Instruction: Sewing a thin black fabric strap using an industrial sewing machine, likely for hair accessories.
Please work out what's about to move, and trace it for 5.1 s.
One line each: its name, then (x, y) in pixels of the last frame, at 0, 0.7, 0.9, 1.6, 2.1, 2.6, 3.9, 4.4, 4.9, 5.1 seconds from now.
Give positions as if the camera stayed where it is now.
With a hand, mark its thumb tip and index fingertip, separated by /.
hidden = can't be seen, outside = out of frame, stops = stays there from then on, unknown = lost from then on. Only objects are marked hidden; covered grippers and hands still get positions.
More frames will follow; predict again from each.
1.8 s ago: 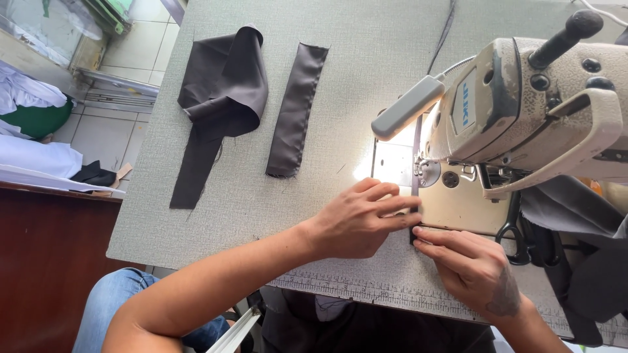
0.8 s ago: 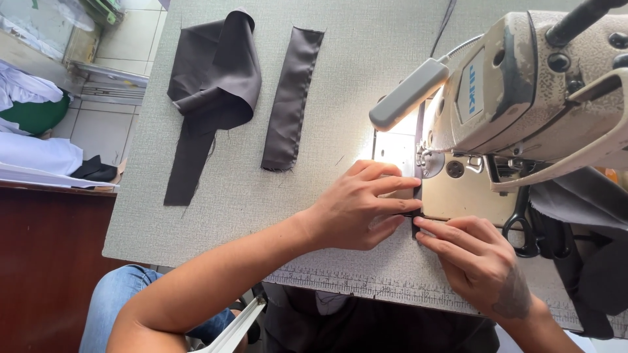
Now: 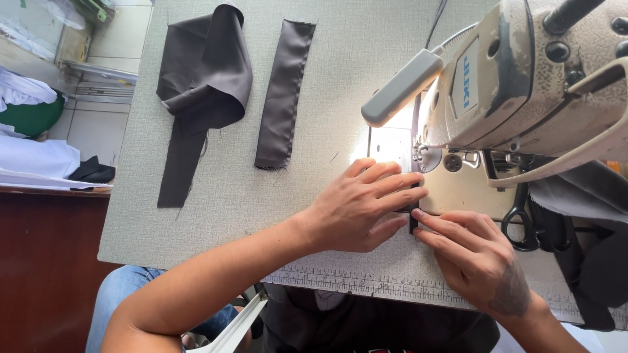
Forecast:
thin black fabric strap: (416, 118) (416, 116) (416, 113) (416, 115) (416, 116) (416, 116) (416, 143) (419, 160) stops

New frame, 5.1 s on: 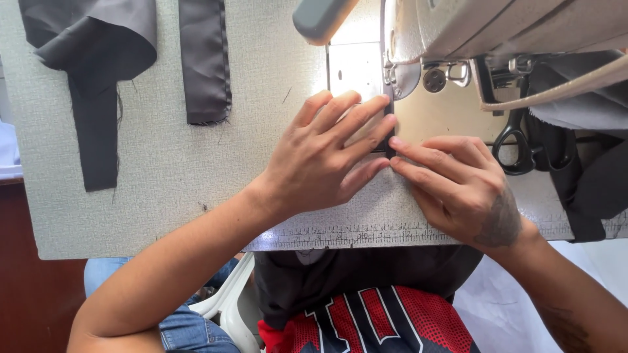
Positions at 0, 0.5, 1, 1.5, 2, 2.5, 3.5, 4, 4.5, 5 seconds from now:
thin black fabric strap: (388, 76) (384, 83) (382, 75) (381, 62) (381, 48) outside outside outside outside (320, 93)
left hand: (389, 159)/(392, 118) (362, 131)/(374, 118) (361, 132)/(379, 112) (364, 130)/(377, 98) (367, 132)/(380, 91) (364, 117)/(375, 72) (349, 48)/(375, 16) (351, 47)/(371, 6) (330, 102)/(321, 97) (395, 222)/(397, 228)
right hand: (405, 170)/(393, 164) (403, 164)/(389, 158) (391, 155)/(395, 157) (388, 142)/(394, 134) (387, 137)/(393, 125) (396, 140)/(385, 120) (393, 143)/(386, 124) (395, 140)/(387, 121) (399, 141)/(389, 120) (408, 141)/(399, 125)

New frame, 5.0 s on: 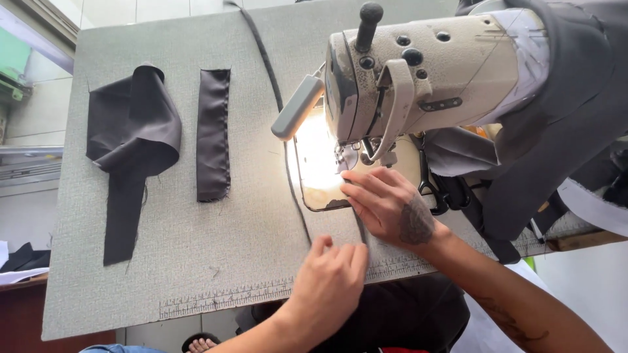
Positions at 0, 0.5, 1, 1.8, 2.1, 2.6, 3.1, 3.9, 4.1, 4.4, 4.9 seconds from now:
thin black fabric strap: (289, 172) (278, 210) (272, 281) (264, 280) (266, 273) (265, 273) (266, 277) (265, 280) (267, 286) stops
left hand: (355, 259)/(358, 266) (356, 258)/(364, 248) (325, 189)/(339, 177) (320, 184)/(332, 174) (323, 190)/(340, 174) (323, 187)/(337, 175) stops
right hand: (350, 196)/(343, 186) (344, 193)/(341, 185) (342, 199)/(341, 188) (331, 211)/(336, 189) (337, 211)/(336, 188) stops

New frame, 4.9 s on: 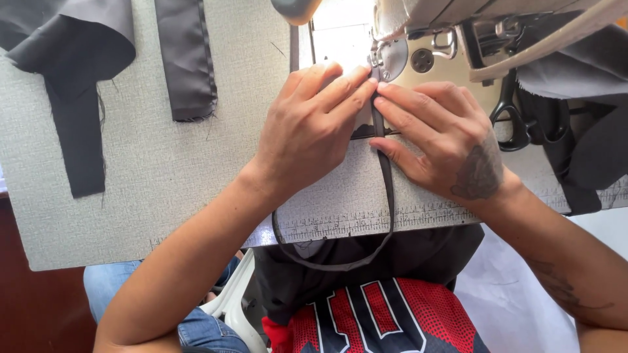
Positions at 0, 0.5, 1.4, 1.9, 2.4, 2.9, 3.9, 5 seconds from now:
thin black fabric strap: (279, 237) (281, 242) (284, 251) (296, 255) (312, 252) (329, 239) (350, 214) (372, 168)
right hand: (369, 134)/(379, 103) (370, 135)/(379, 102) (365, 138)/(376, 104) (363, 143)/(377, 108) (367, 136)/(379, 108) (367, 140)/(380, 110) (359, 152)/(374, 109) (361, 147)/(378, 110)

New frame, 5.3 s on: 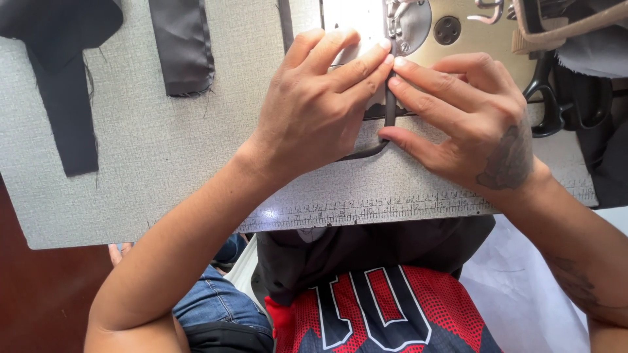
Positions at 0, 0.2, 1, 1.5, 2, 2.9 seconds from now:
thin black fabric strap: (389, 123) (388, 112) (388, 160) (383, 189) (382, 189) (382, 183)
left hand: (371, 84)/(391, 58) (368, 86)/(391, 59) (369, 218)/(379, 216) (352, 98)/(384, 85) (358, 101)/(384, 82) (357, 102)/(387, 75)
right hand: (376, 121)/(394, 88) (378, 118)/(394, 90) (388, 111)/(382, 96) (388, 136)/(375, 120) (367, 141)/(385, 119) (365, 148)/(386, 115)

